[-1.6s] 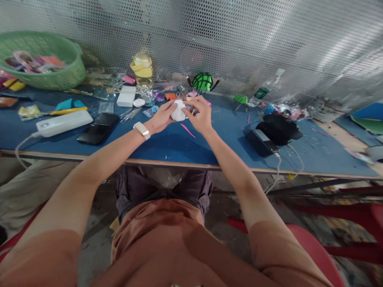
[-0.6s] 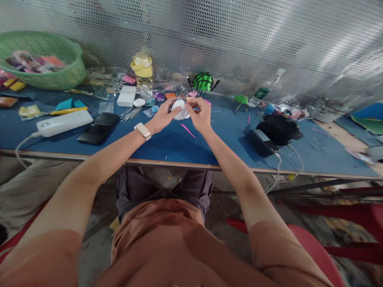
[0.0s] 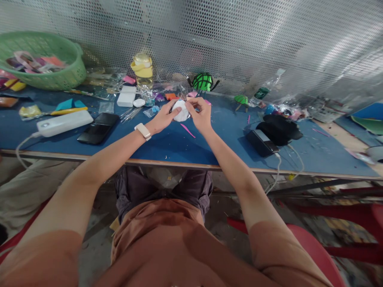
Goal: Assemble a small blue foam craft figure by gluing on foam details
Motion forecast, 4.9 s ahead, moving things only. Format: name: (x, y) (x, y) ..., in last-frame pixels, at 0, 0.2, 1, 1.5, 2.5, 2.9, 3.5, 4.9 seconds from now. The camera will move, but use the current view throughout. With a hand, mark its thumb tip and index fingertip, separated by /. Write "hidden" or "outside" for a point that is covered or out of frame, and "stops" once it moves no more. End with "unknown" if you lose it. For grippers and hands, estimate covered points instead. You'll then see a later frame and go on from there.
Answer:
blue and white foam dome: (180, 111) (180, 110) (184, 106) (186, 104) (180, 104) (181, 108) (186, 106) (178, 101)
left hand: (183, 106)/(184, 103) (182, 105)/(183, 102) (178, 108)/(184, 99) (182, 107)/(187, 98) (183, 112)/(181, 97) (175, 113)/(182, 99) (172, 103)/(176, 102) (166, 101)/(166, 102)
right hand: (186, 104)/(185, 104) (184, 105)/(182, 101) (186, 104)/(184, 99) (181, 109)/(184, 96) (180, 114)/(182, 96) (189, 100)/(179, 104) (189, 100)/(187, 100) (179, 112)/(183, 96)

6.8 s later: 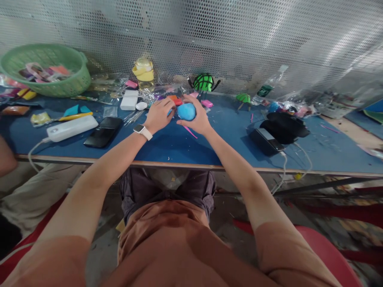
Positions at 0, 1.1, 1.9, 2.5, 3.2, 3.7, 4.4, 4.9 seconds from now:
left hand: (173, 109)/(175, 110) (180, 111)/(180, 113) (180, 112)/(181, 114) (180, 113)/(182, 116) (182, 118)/(180, 117) (180, 121)/(175, 120) (178, 110)/(170, 117) (179, 114)/(167, 118)

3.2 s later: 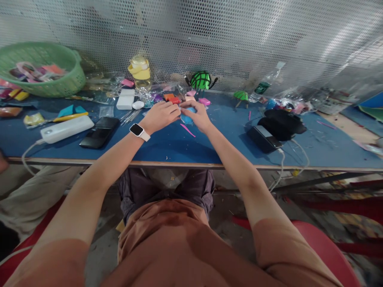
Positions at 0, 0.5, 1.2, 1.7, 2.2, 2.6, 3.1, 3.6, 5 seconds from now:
blue and white foam dome: (188, 115) (186, 117) (182, 108) (180, 111) (179, 110) (176, 110) (175, 108) (181, 110) (170, 126)
left hand: (179, 117)/(178, 115) (177, 120)/(173, 119) (175, 109)/(168, 116) (177, 113)/(164, 117) (176, 111)/(163, 113) (177, 111)/(162, 108) (168, 99)/(162, 106) (170, 111)/(167, 116) (157, 109)/(162, 108)
right hand: (179, 109)/(180, 107) (178, 113)/(179, 110) (182, 115)/(180, 99) (179, 116)/(178, 104) (178, 119)/(176, 99) (178, 126)/(173, 100) (177, 123)/(175, 99) (177, 114)/(177, 102) (166, 132)/(163, 120)

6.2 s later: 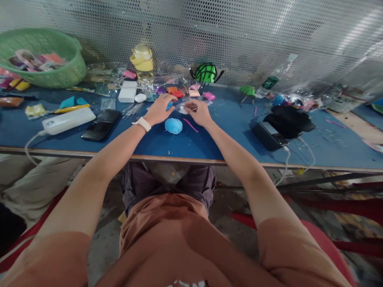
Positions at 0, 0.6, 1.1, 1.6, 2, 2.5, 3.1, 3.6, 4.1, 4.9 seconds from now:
small white foam piece in clear wrapper: (184, 109) (183, 112) (184, 108) (184, 106) (183, 106) (184, 105) (185, 102) (185, 102) (184, 103) (184, 105)
left hand: (173, 107)/(177, 102) (176, 108)/(179, 108) (176, 110)/(180, 104) (176, 107)/(175, 104) (177, 106)/(176, 102) (178, 108)/(175, 108) (180, 103)/(176, 107) (181, 107)/(178, 100) stops
right hand: (183, 107)/(183, 106) (178, 118)/(179, 111) (182, 113)/(178, 108) (181, 111)/(178, 103) (181, 110)/(178, 102) (181, 109)/(177, 101) (183, 105)/(183, 100) stops

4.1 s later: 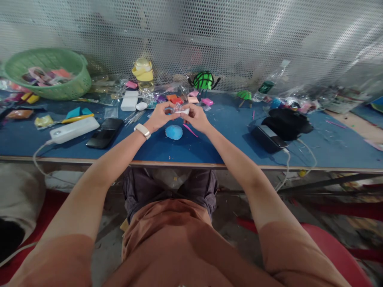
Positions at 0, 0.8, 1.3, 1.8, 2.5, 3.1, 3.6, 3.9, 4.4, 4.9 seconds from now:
blue and white foam dome: (174, 132) (174, 132) (174, 132) (174, 132) (174, 132) (174, 132) (174, 132) (174, 132) (175, 132) (175, 123)
left hand: (182, 115)/(177, 111) (182, 115)/(176, 115) (179, 116)/(176, 117) (182, 116)/(174, 117) (175, 116)/(173, 118) (174, 105)/(171, 110) (181, 105)/(180, 106) (178, 110)/(180, 104) (172, 142)/(180, 122) (174, 132)/(181, 116)
right hand: (180, 114)/(180, 111) (181, 112)/(181, 110) (177, 114)/(178, 112) (177, 112)/(178, 113) (181, 113)/(182, 113) (182, 111)/(186, 106) (176, 111)/(176, 107) (178, 110)/(176, 111) (179, 114)/(183, 113) (185, 104)/(183, 114)

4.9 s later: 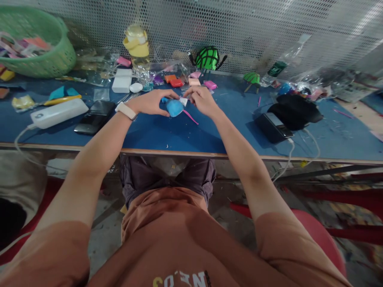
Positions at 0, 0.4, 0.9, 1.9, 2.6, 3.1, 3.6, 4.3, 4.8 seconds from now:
blue and white foam dome: (174, 108) (179, 92) (180, 91) (179, 91) (179, 91) (176, 89) (177, 113) stops
left hand: (173, 118)/(180, 100) (183, 102)/(183, 80) (182, 92)/(184, 81) (183, 93)/(183, 82) (183, 98)/(187, 77) (182, 99)/(181, 76) (178, 124)/(188, 107) (182, 98)/(180, 97) (184, 92)/(181, 91)
right hand: (185, 86)/(183, 98) (170, 105)/(180, 82) (169, 103)/(181, 83) (171, 104)/(181, 82) (172, 100)/(178, 81) (177, 109)/(179, 87) (190, 93)/(189, 91) (178, 97)/(181, 95) (179, 95)/(178, 93)

